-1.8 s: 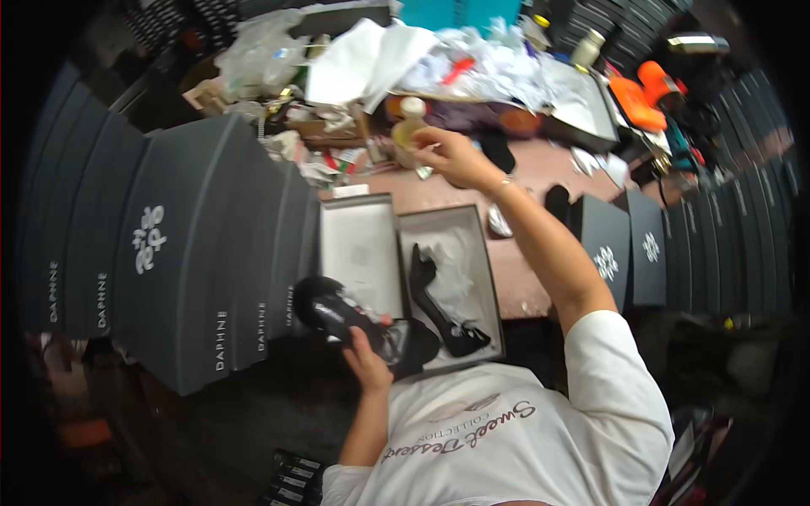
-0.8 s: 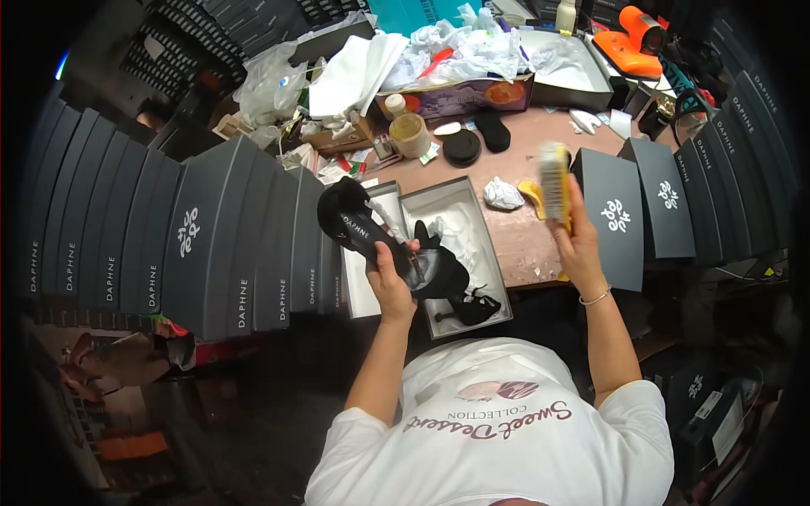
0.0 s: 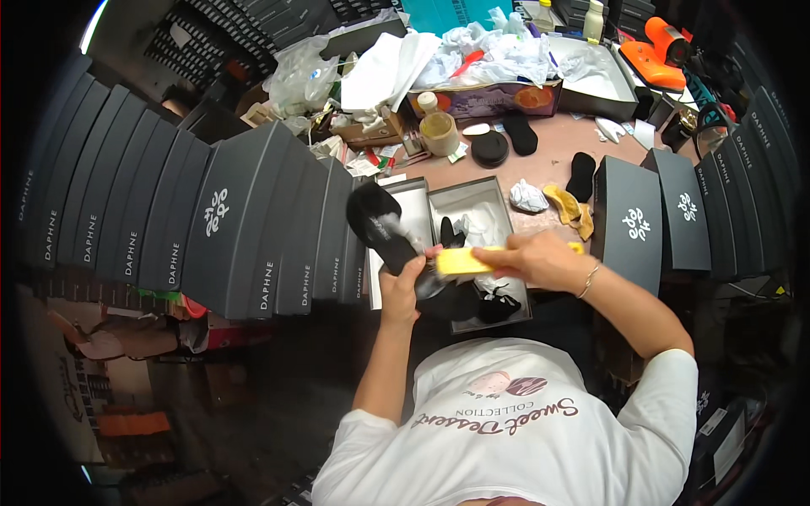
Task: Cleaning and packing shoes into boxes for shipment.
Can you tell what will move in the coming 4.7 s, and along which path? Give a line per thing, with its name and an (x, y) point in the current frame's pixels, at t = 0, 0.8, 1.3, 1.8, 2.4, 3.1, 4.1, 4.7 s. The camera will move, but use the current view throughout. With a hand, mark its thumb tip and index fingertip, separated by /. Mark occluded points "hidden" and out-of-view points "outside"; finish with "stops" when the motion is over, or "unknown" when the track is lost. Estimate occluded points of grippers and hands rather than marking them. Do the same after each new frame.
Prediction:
black high-heeled sandal: (402, 250) (433, 266) (425, 280) (413, 260) (430, 289) (432, 266) (442, 275) (434, 298)
yellow-handled brush: (487, 259) (506, 159) (545, 184) (477, 189) (528, 213) stops
black oblong cleaning pad: (581, 176) (581, 176) (581, 176) (581, 176) (581, 176) (535, 138) (428, 247) (469, 257)
left hand: (422, 257)/(428, 249) (453, 306)/(452, 272) (402, 300)/(406, 293) (388, 242)/(390, 226) (411, 264)/(426, 255) (422, 254)/(445, 249) (407, 268)/(445, 247) (417, 288)/(452, 295)
right hand: (509, 271)/(487, 251) (531, 187)/(519, 169) (499, 267)/(478, 245) (498, 216)/(487, 180) (527, 234)/(531, 209) (545, 158)/(541, 133) (449, 269)/(445, 259) (490, 284)/(471, 276)

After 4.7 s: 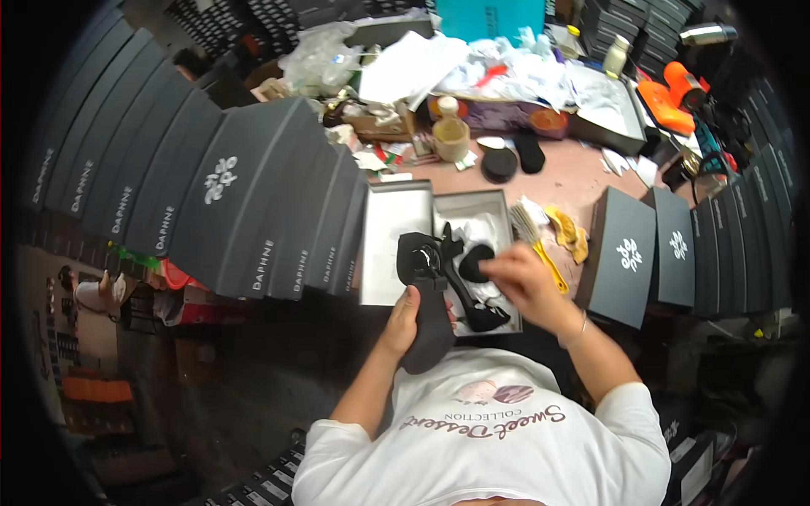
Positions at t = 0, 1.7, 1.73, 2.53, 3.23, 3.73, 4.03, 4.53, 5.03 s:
black high-heeled sandal: (428, 301) (375, 245) stops
black high-heeled sandal: (464, 293) (428, 234) (430, 236) (445, 286) (434, 301) (439, 277) (415, 259) (425, 259) (423, 264)
black oblong cleaning pad: (477, 263) (504, 230) (483, 263) (451, 264) (480, 247) (439, 258) (476, 302) (460, 281) (457, 311)
left hand: (415, 288)/(447, 300) (402, 191)/(438, 199) (404, 197)/(440, 204) (426, 271)/(449, 255) (433, 288)/(451, 278) (421, 264)/(445, 247) (375, 237)/(415, 226) (384, 237)/(419, 224) (399, 259)/(431, 253)
right hand: (489, 294)/(473, 283) (517, 232)/(512, 211) (500, 273)/(492, 256) (455, 282)/(453, 274) (502, 248)/(484, 238) (457, 289)/(440, 273) (487, 319)/(469, 300) (471, 319)/(458, 300) (477, 332)/(460, 316)

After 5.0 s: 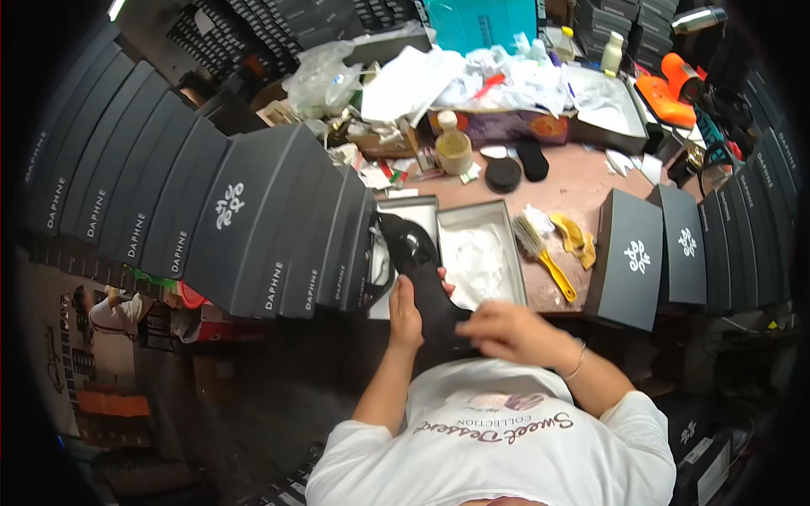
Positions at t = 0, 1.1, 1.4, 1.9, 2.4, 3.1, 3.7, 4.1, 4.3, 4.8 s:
black high-heeled sandal: (424, 281) (423, 300) (423, 273) (435, 258) (400, 277) (360, 253) (412, 271) (445, 342) (407, 333) (406, 301)
yellow-handled brush: (544, 256) (537, 251) (543, 248) (553, 219) (460, 242) (444, 286) (535, 248) (489, 265) (474, 298) (540, 255)
black oblong cleaning pad: (458, 325) (599, 168) stops
left hand: (402, 277)/(433, 269) (391, 274)/(425, 262) (395, 248)/(427, 243) (409, 226)/(428, 223) (371, 265)/(388, 244) (356, 246)/(361, 224) (398, 242)/(426, 234) (455, 312)/(473, 330) (438, 301)/(466, 297) (425, 274)/(454, 276)
right hand: (480, 344)/(462, 329) (547, 263)/(551, 240) (552, 263)/(551, 257) (565, 265)/(551, 248) (481, 279)/(479, 247) (460, 317)/(463, 280) (534, 295)/(544, 243) (507, 304)/(495, 257) (482, 324)/(479, 283) (547, 237)/(553, 222)

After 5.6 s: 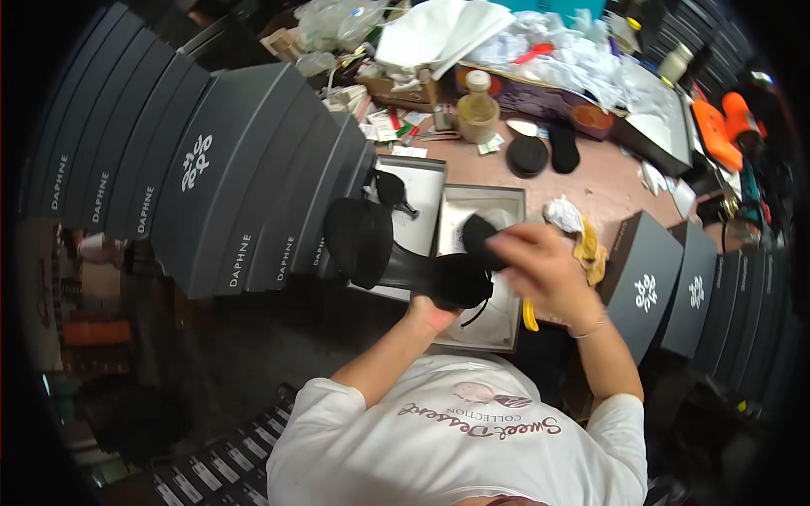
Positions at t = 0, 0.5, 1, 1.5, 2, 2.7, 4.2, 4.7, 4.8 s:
black high-heeled sandal: (387, 196) (387, 196) (387, 196) (387, 196) (387, 196) (389, 206) (349, 259) (394, 320) (368, 300)
black high-heeled sandal: (405, 263) (411, 328) (400, 330) (403, 317) (430, 297) (461, 270) (451, 265) stops
black oblong cleaning pad: (485, 243) (438, 330) (451, 382) (462, 391) (442, 379) (501, 336) (508, 269) (425, 343) (467, 378)
left hand: (434, 256)/(457, 256) (415, 282)/(428, 263) (402, 274)/(419, 256) (420, 265)/(443, 259) (440, 260)/(461, 257) (374, 217)/(401, 220) (375, 254)/(404, 258) (413, 293)/(416, 278) (379, 275)/(398, 270)
right hand: (515, 268)/(509, 239) (451, 352)/(446, 348) (471, 375)/(455, 371) (481, 374)/(461, 373) (473, 360)/(451, 348) (500, 313)/(491, 293) (510, 292)/(514, 265) (443, 353)/(436, 347) (478, 373)/(465, 363)

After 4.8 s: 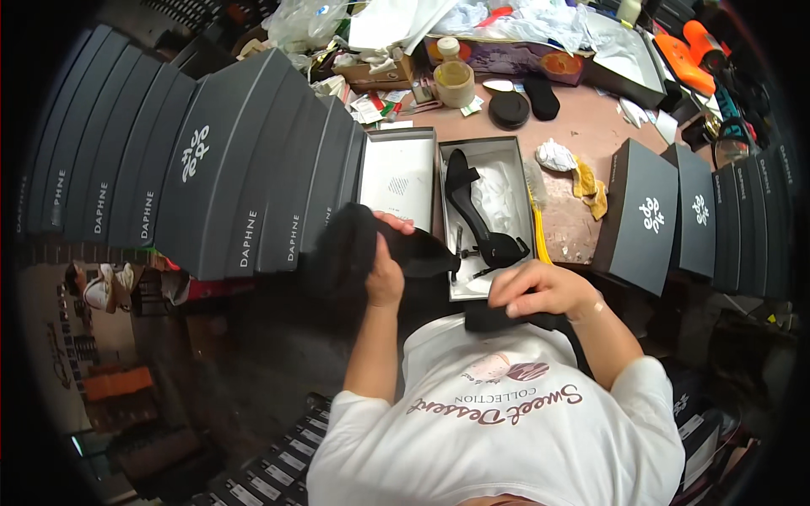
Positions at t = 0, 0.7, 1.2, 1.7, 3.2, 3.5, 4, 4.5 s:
black high-heeled sandal: (380, 250) (400, 233) (463, 238) (467, 240) (386, 199) (400, 216) (382, 206) (382, 206)
black high-heeled sandal: (473, 215) (473, 215) (473, 215) (473, 215) (473, 215) (473, 215) (469, 210) (464, 200)
black oblong cleaning pad: (496, 318) (423, 248) (466, 258) (501, 266) (579, 175) (608, 180) stops
left hand: (387, 229)/(404, 224) (380, 247)/(412, 220) (459, 258)/(432, 210) (462, 237)/(433, 196) (371, 179)/(409, 187) (396, 208)/(418, 213) (361, 226)/(359, 212) (468, 261)/(460, 238)
right hand: (507, 310)/(491, 303) (441, 257)/(423, 241) (470, 292)/(457, 291) (489, 290)/(480, 286) (591, 200)/(583, 179) (534, 204)/(532, 179) (487, 264)/(473, 235) (543, 168)/(539, 137)

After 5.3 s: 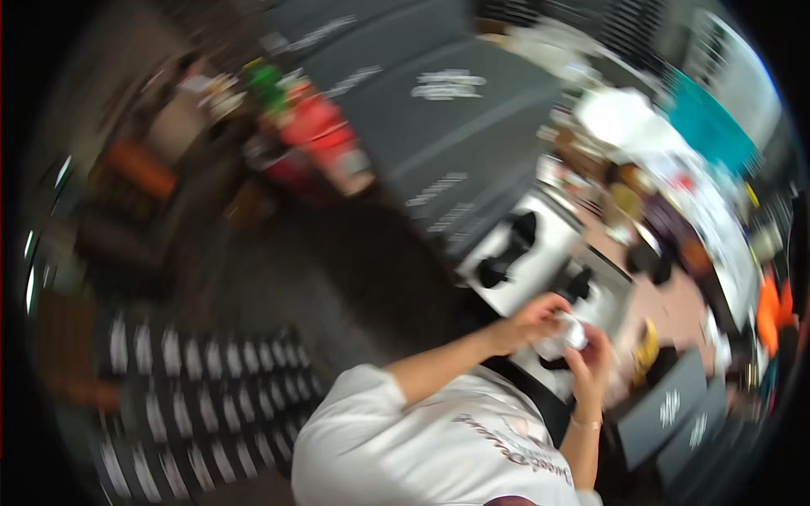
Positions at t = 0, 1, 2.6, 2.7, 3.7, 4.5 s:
crumpled white tissue paper: (564, 334) (543, 330) (550, 337) (550, 337) (508, 301) (584, 318)
crumpled white tissue paper: hidden hidden hidden hidden (645, 332) (706, 343)
left hand: (562, 333)/(569, 310) (518, 332)/(521, 314) (543, 328)/(543, 310) (540, 324)/(542, 309) (480, 278)/(484, 273) (498, 309)/(497, 298)
right hand: (562, 352)/(577, 329) (571, 325)/(578, 308) (568, 363)/(573, 351) (572, 365)/(576, 352) (708, 337)/(719, 325) (670, 307)/(670, 293)

